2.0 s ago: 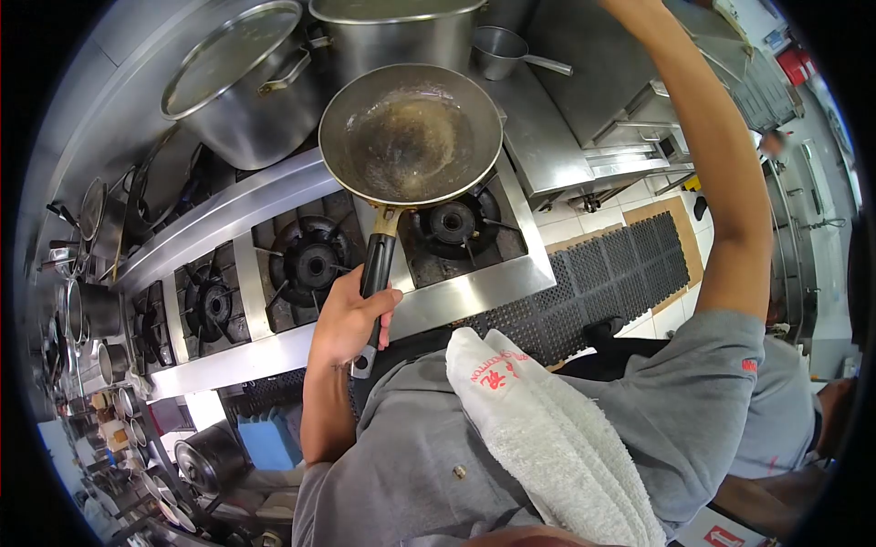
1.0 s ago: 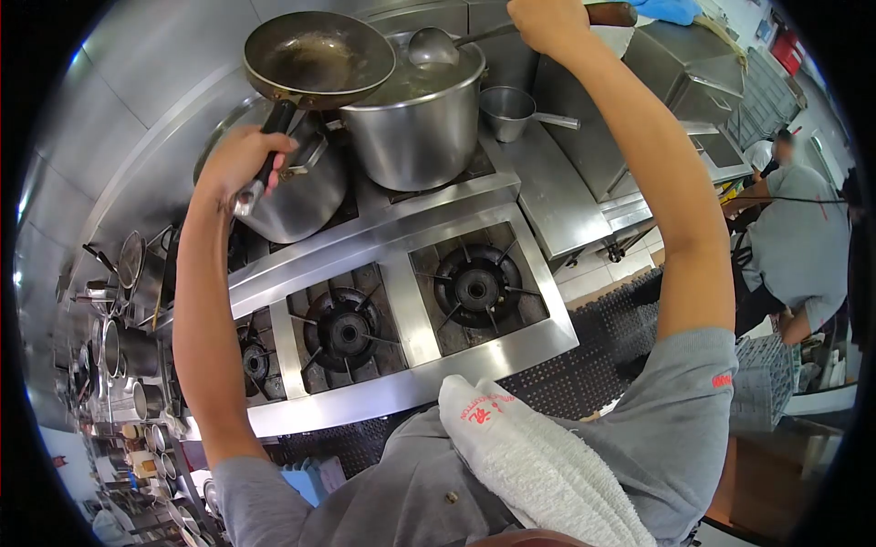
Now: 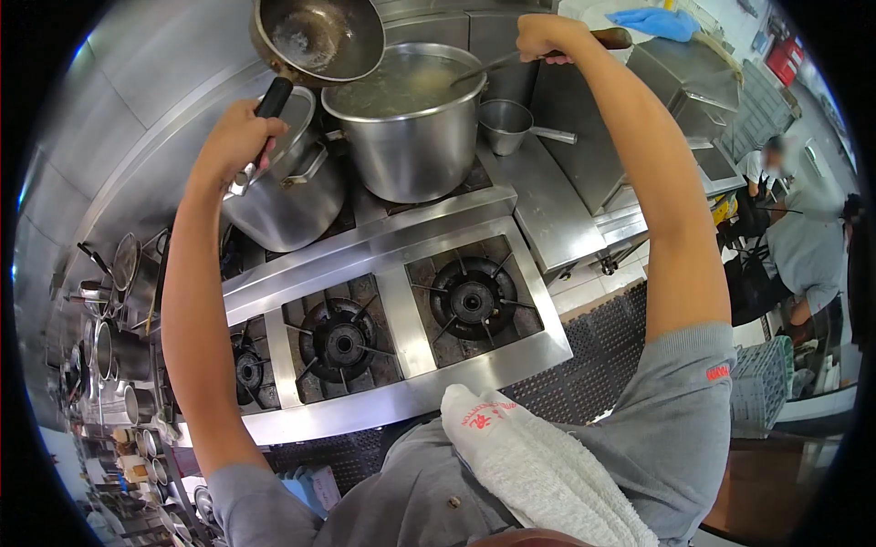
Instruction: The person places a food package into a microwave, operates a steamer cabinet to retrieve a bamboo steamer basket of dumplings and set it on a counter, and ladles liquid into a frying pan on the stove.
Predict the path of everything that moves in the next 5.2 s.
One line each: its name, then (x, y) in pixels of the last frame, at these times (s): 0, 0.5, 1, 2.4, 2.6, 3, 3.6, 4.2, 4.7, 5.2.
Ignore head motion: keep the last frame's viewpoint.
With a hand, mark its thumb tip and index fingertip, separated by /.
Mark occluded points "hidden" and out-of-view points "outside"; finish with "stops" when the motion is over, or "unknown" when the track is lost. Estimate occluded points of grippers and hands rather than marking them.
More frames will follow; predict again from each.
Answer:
frying pan with black handle: (318, 38) (322, 149) (400, 212) (389, 257) (386, 264) (390, 255) (351, 330) (337, 351) (328, 355) (328, 355)
long steel ladle: (495, 63) (518, 29) (480, 71) (474, 65) (473, 57) (480, 36) (397, 297) (353, 326) (406, 315) (368, 326)
left hand: (282, 123)/(269, 130) (255, 320)/(255, 317) (345, 374)/(341, 367) (381, 403)/(376, 400) (381, 402)/(377, 399) (380, 388)/(375, 388) (345, 432)/(343, 426) (332, 446)/(330, 443) (328, 424)/(339, 421) (394, 478)/(399, 479)
right hand: (531, 50)/(529, 44) (580, 16)/(596, 19) (651, 51)/(637, 45) (503, 48)/(512, 44) (526, 40)/(543, 39) (583, 5)/(600, 15) (476, 299)/(470, 250) (434, 371)/(418, 355) (483, 397)/(502, 386) (440, 379)/(450, 368)

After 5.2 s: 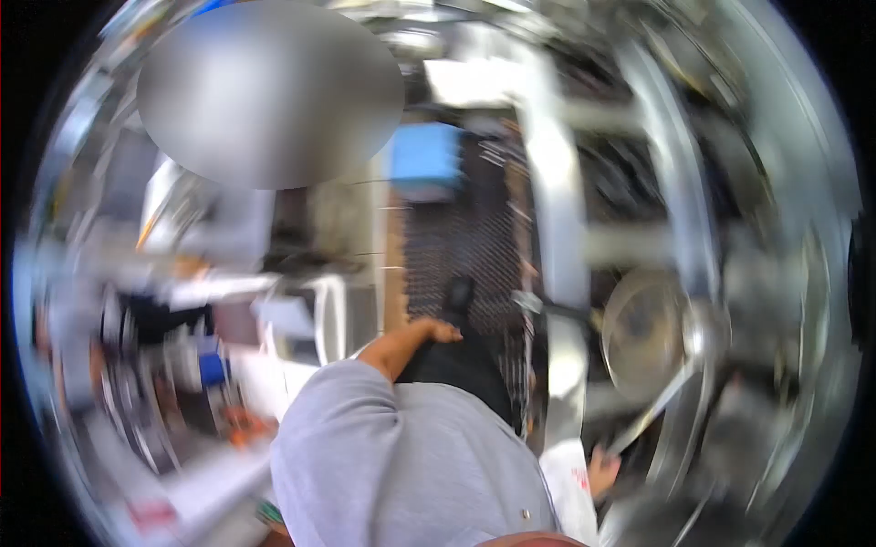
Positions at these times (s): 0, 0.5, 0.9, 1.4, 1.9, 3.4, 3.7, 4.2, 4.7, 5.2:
long steel ladle: (665, 394) (674, 344) (637, 373) (658, 373) (655, 418) (655, 405) (667, 388) (657, 383) stops
blue gas lighter: hidden (67, 265) (80, 264) (261, 303) (593, 266) (603, 267) (616, 276) (609, 277) (617, 279) (618, 279)
left hand: (467, 325)/(455, 319) (70, 273)/(70, 269) (74, 275)/(74, 271) (278, 326)/(267, 294) (560, 264)/(586, 258) (581, 266)/(600, 270) (589, 271)/(607, 276) (585, 274)/(604, 283) (601, 272)/(612, 273) (605, 271)/(612, 269)
right hand: (600, 448)/(604, 455) (611, 363)/(605, 378) (567, 384)/(563, 394) (584, 388)/(583, 396) (569, 447)/(565, 455) (577, 445)/(574, 453) (590, 437)/(587, 445) (582, 437)/(581, 446) stops

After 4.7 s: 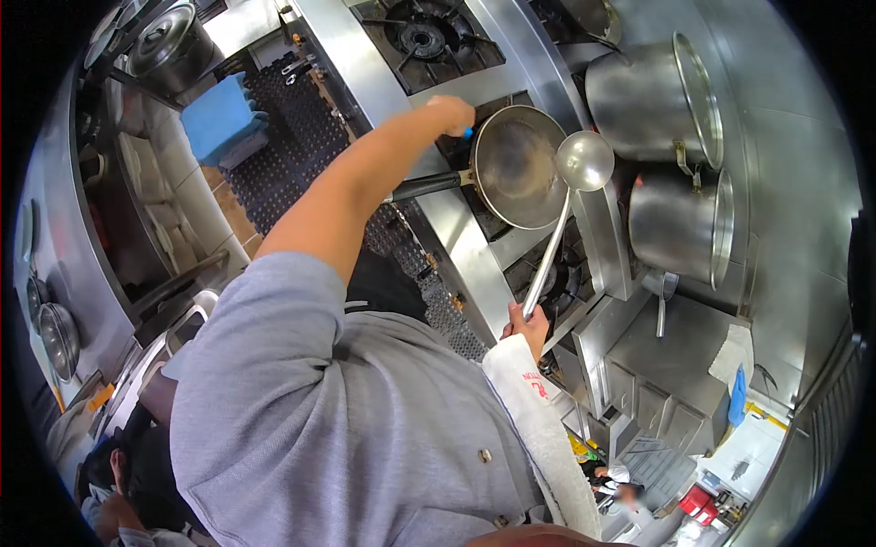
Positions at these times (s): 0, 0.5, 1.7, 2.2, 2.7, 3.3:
long steel ladle: (561, 222) (554, 220) (520, 227) (552, 256) (534, 256) (547, 288)
blue gas lighter: (468, 133) (468, 132) (379, 113) (345, 152) (266, 145) (449, 141)
left hand: (447, 133)/(459, 129) (451, 130)/(458, 125) (343, 126)/(362, 109) (377, 159)/(376, 166) (268, 167)/(264, 157) (429, 150)/(448, 141)
right hand: (513, 301)/(516, 311) (506, 300)/(509, 308) (454, 310)/(458, 324) (459, 349)/(462, 363) (453, 332)/(454, 346) (456, 343)/(453, 356)

